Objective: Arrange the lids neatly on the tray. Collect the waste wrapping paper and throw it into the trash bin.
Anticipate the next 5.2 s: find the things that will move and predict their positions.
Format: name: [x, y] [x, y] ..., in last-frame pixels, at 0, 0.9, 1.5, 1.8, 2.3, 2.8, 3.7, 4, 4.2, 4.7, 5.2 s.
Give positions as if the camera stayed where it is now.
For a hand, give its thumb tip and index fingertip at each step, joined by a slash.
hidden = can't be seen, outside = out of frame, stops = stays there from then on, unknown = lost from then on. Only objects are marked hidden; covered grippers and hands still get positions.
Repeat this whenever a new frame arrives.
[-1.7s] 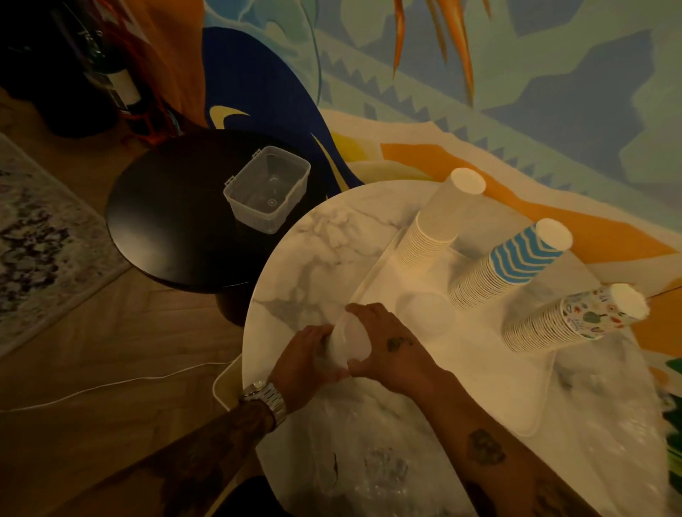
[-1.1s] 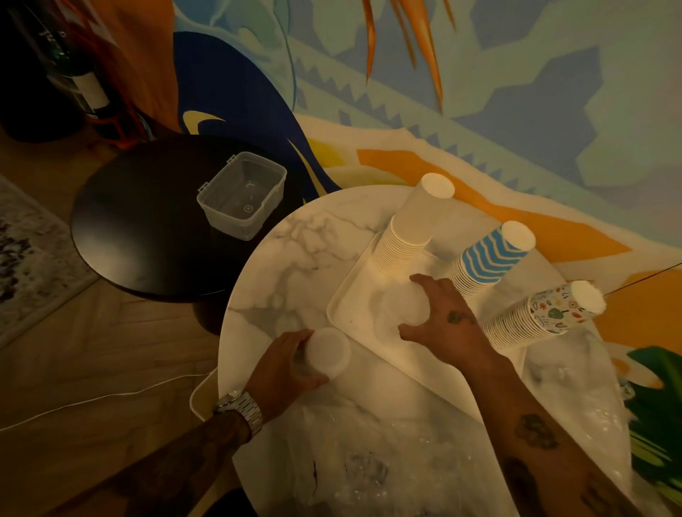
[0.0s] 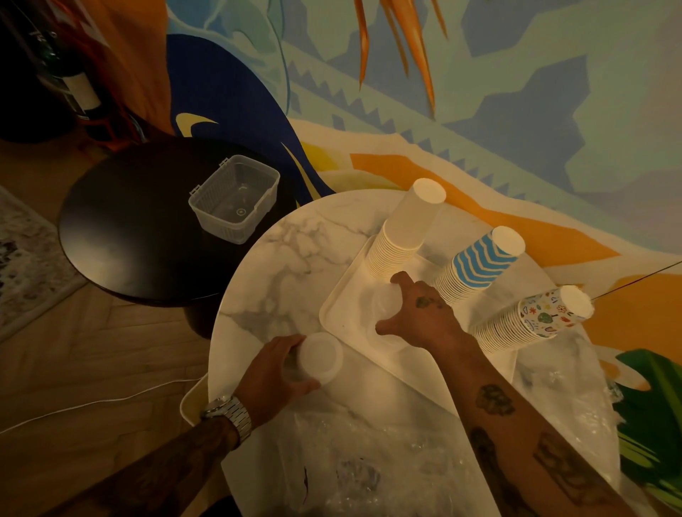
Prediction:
stack of translucent plastic lids: [385, 303] [392, 312] [397, 318] [400, 320] [400, 320] [400, 320] hidden hidden hidden hidden hidden
stack of translucent plastic lids: [317, 358] [317, 358] [317, 360] [310, 359] [308, 367] [313, 362] [409, 301] [403, 301] [403, 301] [411, 309] [411, 309]
left hand: [320, 384]/[305, 336] [318, 384]/[305, 337] [319, 385]/[305, 337] [311, 383]/[299, 339] [289, 381]/[287, 342] [289, 383]/[287, 345] [377, 301]/[375, 290] [381, 308]/[381, 298] [383, 306]/[382, 298] [362, 313]/[365, 301] [413, 405]/[420, 394]
right hand: [373, 325]/[393, 280] [385, 344]/[394, 278] [373, 343]/[372, 272] [321, 374]/[306, 310] [308, 391]/[303, 332] [305, 392]/[308, 329] [385, 332]/[409, 270] [383, 329]/[407, 271] [382, 329]/[407, 271] [447, 318]/[482, 283] [559, 457]/[578, 445]

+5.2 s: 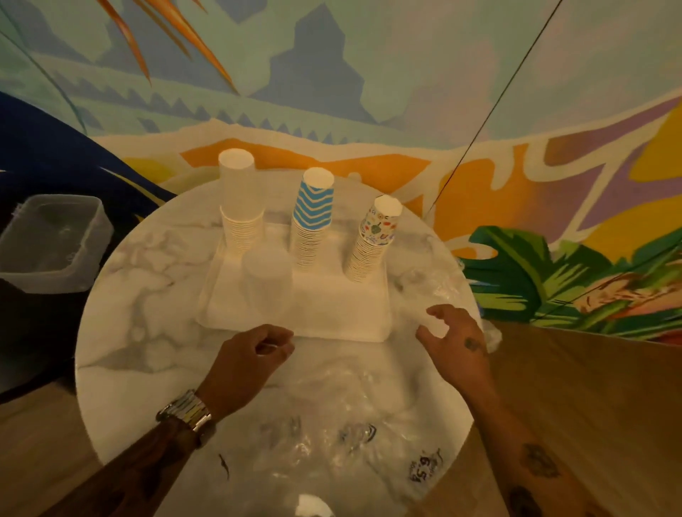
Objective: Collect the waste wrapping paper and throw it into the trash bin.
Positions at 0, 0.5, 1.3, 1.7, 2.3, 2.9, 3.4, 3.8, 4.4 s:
clear plastic sleeve wrapper: [437, 295] [437, 295] [456, 303] [422, 316] [404, 292] [400, 281] [410, 264] [413, 261] [435, 247]
left hand: [291, 347]/[294, 335] [378, 340]/[379, 328] [486, 317]/[446, 281] [447, 331]/[445, 286] [397, 302]/[414, 273] [354, 253]/[357, 239] [349, 274]/[337, 274] [352, 304]/[331, 300] [463, 290]/[457, 279]
right hand: [417, 326]/[428, 311] [438, 334]/[442, 313] [488, 344]/[466, 347] [454, 388]/[443, 384] [476, 337]/[455, 310] [481, 317]/[480, 302] [520, 240]/[536, 215] [529, 214]/[532, 202] [532, 184]/[527, 114]

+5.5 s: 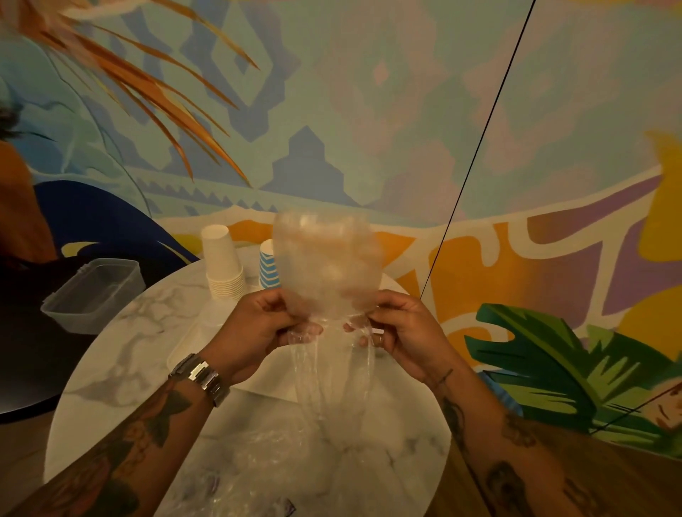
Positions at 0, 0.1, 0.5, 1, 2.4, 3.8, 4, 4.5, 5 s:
clear plastic sleeve wrapper: [330, 309] [323, 346] [315, 342] [315, 341] [88, 375] outside [120, 510] hidden hidden
left hand: [307, 318]/[311, 309] [305, 319]/[308, 314] [292, 291]/[297, 281] [309, 350]/[297, 291] [80, 403]/[50, 359] outside outside outside outside
right hand: [368, 314]/[351, 301] [368, 310]/[349, 311] [325, 383]/[324, 338] [325, 363]/[335, 311] [85, 391]/[134, 346] outside/[117, 507] outside/[123, 508] outside/[115, 508] outside

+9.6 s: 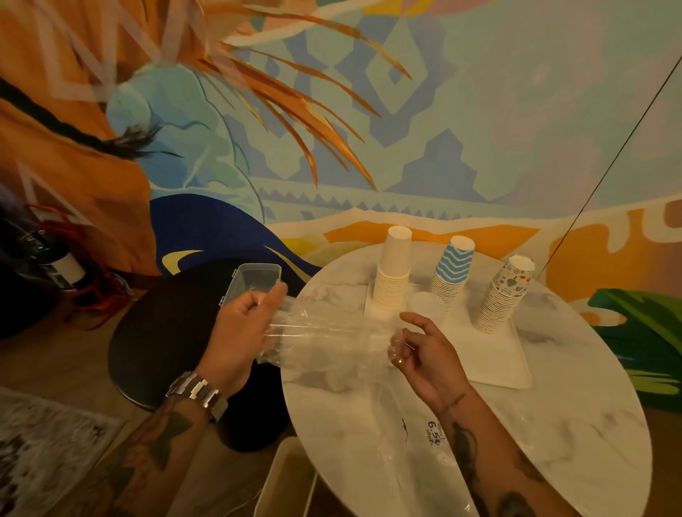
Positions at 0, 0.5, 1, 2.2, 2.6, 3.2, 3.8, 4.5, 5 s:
clear plastic sleeve wrapper: [330, 346] [322, 346] [308, 336] [288, 320] [269, 330] [247, 393] [220, 465] [265, 490] [285, 494]
left hand: [284, 289]/[288, 302] [279, 301]/[285, 291] [280, 281]/[292, 279] [266, 318]/[277, 315] [231, 333]/[242, 321] [216, 377]/[221, 353] [190, 495]/[195, 464] outside/[253, 509] outside/[250, 504]
right hand: [398, 339]/[397, 317] [369, 340]/[374, 357] [331, 311]/[350, 271] [302, 283]/[294, 288] [311, 330]/[296, 322] [273, 392]/[278, 335] [247, 469]/[239, 447] [265, 512]/[275, 501] [291, 499]/[300, 493]

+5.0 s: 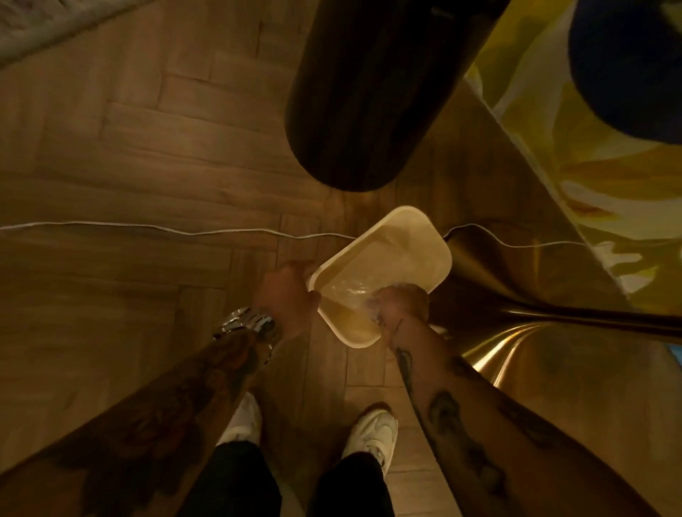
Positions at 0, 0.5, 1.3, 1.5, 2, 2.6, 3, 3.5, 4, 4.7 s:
left hand: [318, 288]/[322, 260] [316, 305]/[327, 270] unknown
right hand: [378, 295]/[388, 293] [343, 278]/[379, 286] unknown

